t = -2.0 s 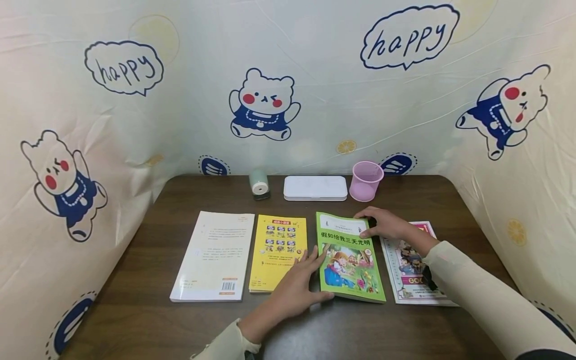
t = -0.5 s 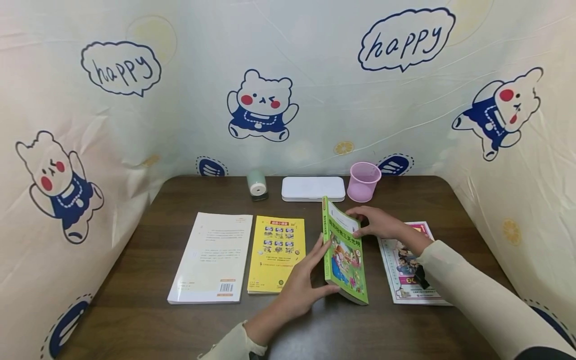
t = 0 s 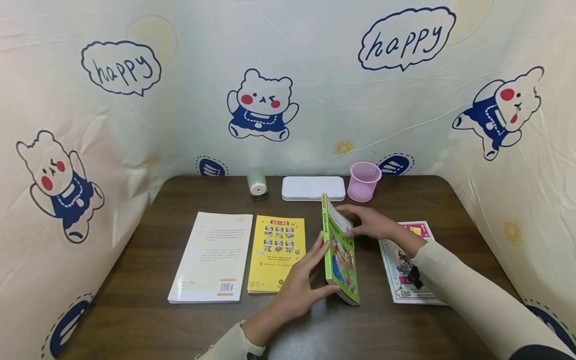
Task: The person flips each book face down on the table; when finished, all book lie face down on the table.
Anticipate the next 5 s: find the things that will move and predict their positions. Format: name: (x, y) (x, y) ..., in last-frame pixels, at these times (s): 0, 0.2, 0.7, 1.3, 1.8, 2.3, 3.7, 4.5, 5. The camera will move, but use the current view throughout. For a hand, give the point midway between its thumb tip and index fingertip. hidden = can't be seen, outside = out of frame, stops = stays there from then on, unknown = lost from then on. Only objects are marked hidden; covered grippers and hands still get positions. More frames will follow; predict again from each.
green book: (340, 250) (337, 249) (331, 247) (325, 245) (322, 239) (325, 239) (334, 249) (343, 255) (345, 258)
left hand: (328, 264) (327, 264) (325, 265) (325, 269) (325, 270) (334, 273) (328, 282) (326, 290) (327, 290)
right hand: (331, 222) (327, 219) (319, 209) (317, 199) (313, 198) (320, 199) (337, 205) (347, 215) (353, 221)

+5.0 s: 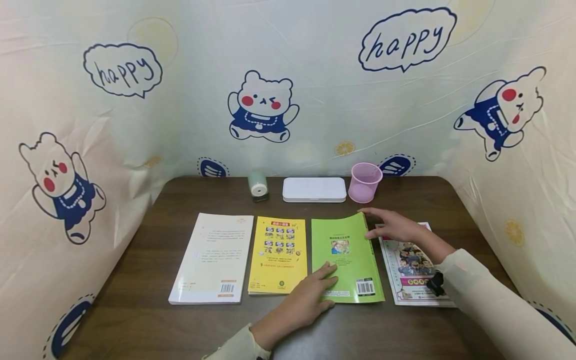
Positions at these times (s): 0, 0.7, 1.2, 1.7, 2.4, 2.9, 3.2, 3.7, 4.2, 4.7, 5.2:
right hand: (353, 222) (356, 228) (354, 229) (354, 229) (371, 229) (392, 230) (401, 230) stops

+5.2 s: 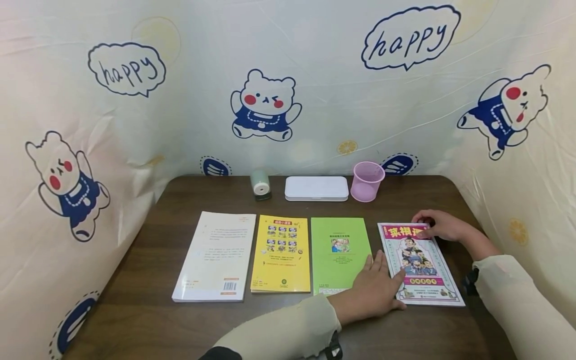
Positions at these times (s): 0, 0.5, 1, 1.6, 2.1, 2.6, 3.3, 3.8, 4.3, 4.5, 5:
white book with pink title banner: (419, 262) (419, 263) (420, 262) (421, 262) (417, 261) (410, 257) (402, 251) (397, 246) (391, 241) stops
left hand: (401, 290) (401, 288) (403, 287) (409, 282) (411, 277) (407, 270) (407, 268) (407, 265) stops
right hand: (406, 230) (406, 229) (405, 230) (404, 231) (398, 229) (392, 226) (382, 213) (382, 202) (382, 200) (383, 200) (388, 200)

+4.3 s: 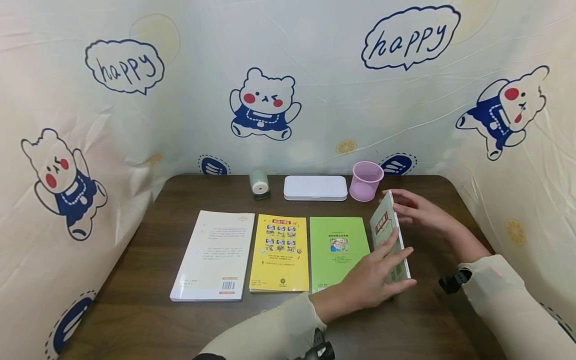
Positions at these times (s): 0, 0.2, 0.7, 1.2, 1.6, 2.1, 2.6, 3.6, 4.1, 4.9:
white book with pink title banner: (390, 241) (388, 240) (391, 242) (396, 244) (402, 246) (407, 249) (408, 254) (403, 257) stops
left hand: (406, 265) (407, 266) (406, 262) (402, 269) (402, 274) (404, 278) (400, 282) (396, 288) stops
right hand: (381, 200) (382, 200) (387, 200) (392, 200) (397, 201) (404, 204) (405, 212) (400, 221) stops

